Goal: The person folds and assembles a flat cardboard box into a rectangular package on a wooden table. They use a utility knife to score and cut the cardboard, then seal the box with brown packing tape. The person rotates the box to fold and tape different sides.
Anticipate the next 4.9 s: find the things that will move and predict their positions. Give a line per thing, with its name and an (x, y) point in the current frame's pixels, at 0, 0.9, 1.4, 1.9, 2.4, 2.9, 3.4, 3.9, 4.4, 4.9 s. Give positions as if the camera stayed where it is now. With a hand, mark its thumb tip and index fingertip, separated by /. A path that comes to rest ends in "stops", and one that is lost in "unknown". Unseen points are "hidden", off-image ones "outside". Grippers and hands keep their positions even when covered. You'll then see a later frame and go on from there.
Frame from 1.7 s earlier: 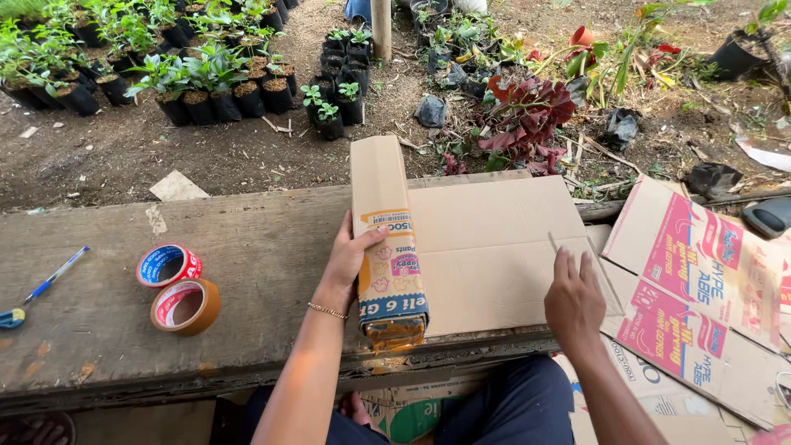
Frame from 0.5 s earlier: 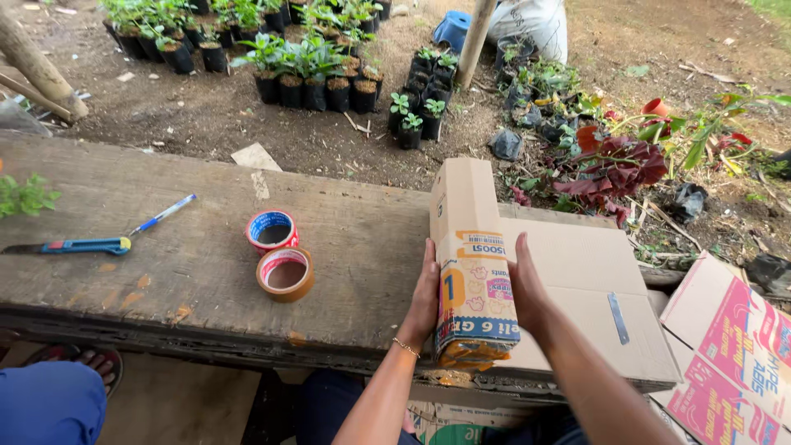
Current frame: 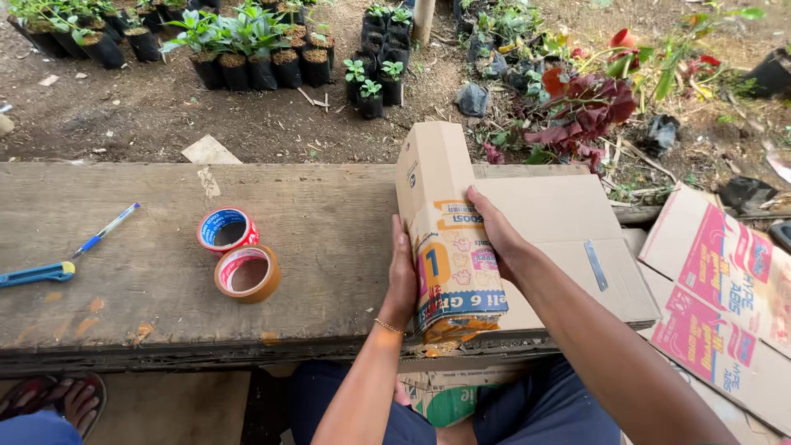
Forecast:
printed cardboard-wrapped package: (450, 232) (476, 244) (487, 243) (488, 244) (446, 246) (441, 253) (443, 258) (445, 246) (445, 249) (441, 243)
left hand: (401, 233)/(394, 214) (462, 263)/(443, 231) (479, 263)/(452, 225) (483, 262)/(451, 225) (438, 267)/(413, 231) (424, 207)/(402, 178) (411, 198)/(383, 189) (374, 255)/(391, 227) (378, 267)/(392, 237) (409, 253)/(379, 212)
right hand: (470, 189)/(440, 213) (523, 213)/(484, 218) (538, 223)/(545, 227) (536, 221)/(531, 211) (473, 256)/(478, 215) (465, 218)/(468, 185) (470, 222)/(470, 187) (512, 257)/(488, 237) (514, 277)/(489, 248) (496, 266)/(493, 240)

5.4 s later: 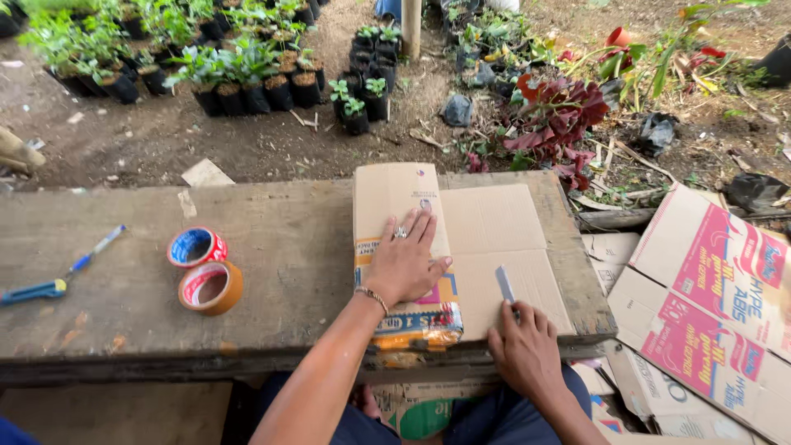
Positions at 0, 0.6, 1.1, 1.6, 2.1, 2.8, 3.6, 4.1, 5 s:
loose metal utility blade: (507, 292) (504, 308) (497, 229) (465, 224) (440, 202) (444, 203) (467, 384) (445, 202) (472, 345)
left hand: (450, 257)/(430, 213) (437, 236)/(422, 217) (451, 265)/(420, 205) (442, 251)/(422, 206) (438, 254)/(420, 209) (443, 250)/(424, 204) (445, 245)/(426, 201) stops
right hand: (493, 332)/(509, 300) (520, 320)/(517, 300) (482, 243)/(489, 244) (462, 235)/(471, 219) (439, 212)/(438, 201) (441, 205)/(437, 198) (482, 389)/(475, 377) (446, 207)/(448, 193) (484, 355)/(476, 341)

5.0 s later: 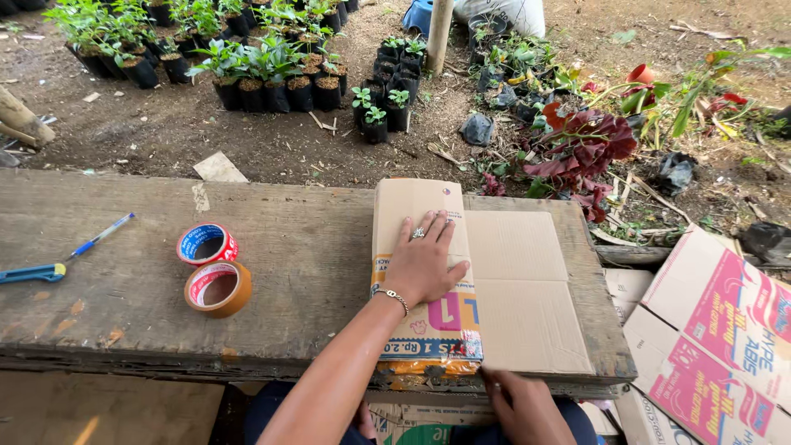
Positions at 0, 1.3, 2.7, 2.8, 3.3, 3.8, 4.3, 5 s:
printed cardboard-wrapped package: (425, 272) (423, 273) (419, 268) (424, 268) (439, 265) (448, 265) (462, 266) (455, 271)
loose metal utility blade: (484, 375) (542, 315) stops
left hand: (463, 265)/(447, 222) (358, 262)/(375, 243) (350, 272)/(401, 261) (366, 275)/(416, 266) (395, 279)/(445, 276) (408, 286)/(450, 282) (426, 278)/(422, 258) (416, 278)/(414, 254)
right hand: (493, 385)/(485, 369) (473, 257)/(462, 248) (468, 241)/(453, 266) (471, 243)/(453, 266) (477, 257)/(449, 269) (502, 261)/(509, 258) (495, 265)/(508, 263) (495, 284)/(461, 284)

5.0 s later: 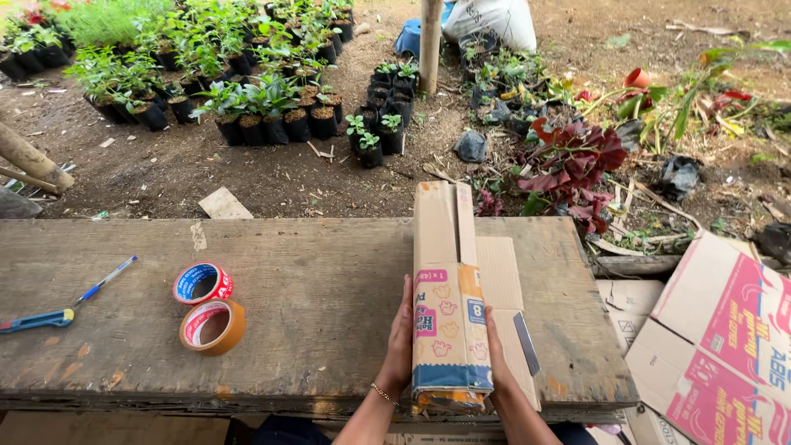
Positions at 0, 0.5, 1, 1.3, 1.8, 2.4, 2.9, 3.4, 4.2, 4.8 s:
printed cardboard-wrapped package: (449, 294) (441, 297) (434, 287) (435, 293) (445, 304) (441, 295) (436, 289) stops
left hand: (407, 305)/(408, 279) (394, 310)/(402, 284) (399, 192)/(408, 183) (407, 179)/(406, 170) (432, 190)/(421, 189) (459, 200)/(426, 179) (466, 221)/(455, 183) (460, 215)/(439, 173) (390, 325)/(401, 288) (394, 313)/(405, 283)
right hand: (490, 306)/(459, 306) (494, 317)/(447, 311) (486, 277)/(461, 258) (494, 177)/(464, 175) (458, 186)/(436, 184) (440, 172)/(457, 171) (516, 295)/(525, 293) (512, 350)/(524, 337) (488, 327)/(461, 297) (476, 339)/(458, 300)

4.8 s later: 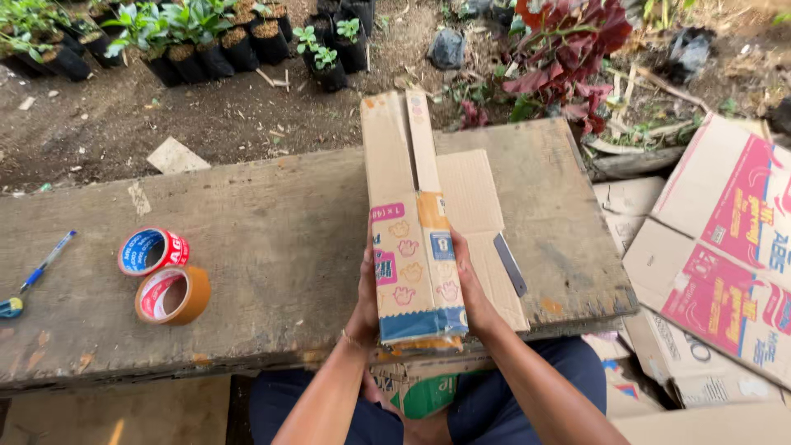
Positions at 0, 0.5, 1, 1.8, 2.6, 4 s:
loose metal utility blade: (509, 265) (509, 265) (506, 251) (495, 244) (433, 160) hidden
left hand: (368, 251)/(379, 216) (440, 142)/(373, 100) (441, 133)/(407, 85) (460, 160)/(420, 104) (414, 156)/(407, 115) (435, 138)/(427, 100)
right hand: (461, 268)/(440, 227) (463, 259)/(445, 220) (499, 260)/(522, 240) (503, 256)/(500, 237) (429, 171)/(433, 164) (478, 311)/(478, 309)

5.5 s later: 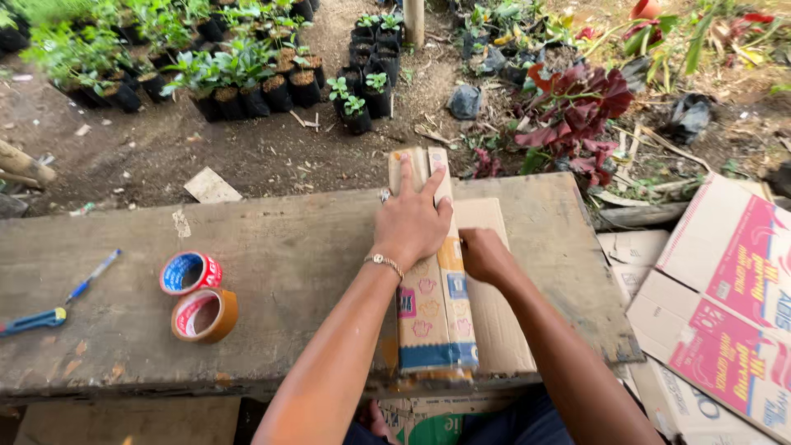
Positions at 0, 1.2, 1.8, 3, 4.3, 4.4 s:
printed cardboard-wrapped package: (429, 262) (431, 253) (450, 254) (426, 267) (445, 285) (445, 285)
loose metal utility blade: hidden (563, 268) (554, 290) stops
left hand: (445, 202)/(440, 166) (410, 174)/(391, 158) (404, 246)/(406, 222) (368, 295)/(397, 287) (429, 325)/(404, 278) (425, 326)/(396, 280)
right hand: (454, 241)/(454, 241) (527, 266)/(536, 250) (477, 205)/(467, 235) (483, 248)/(453, 258) (445, 285)/(470, 239) (443, 288)/(470, 241)

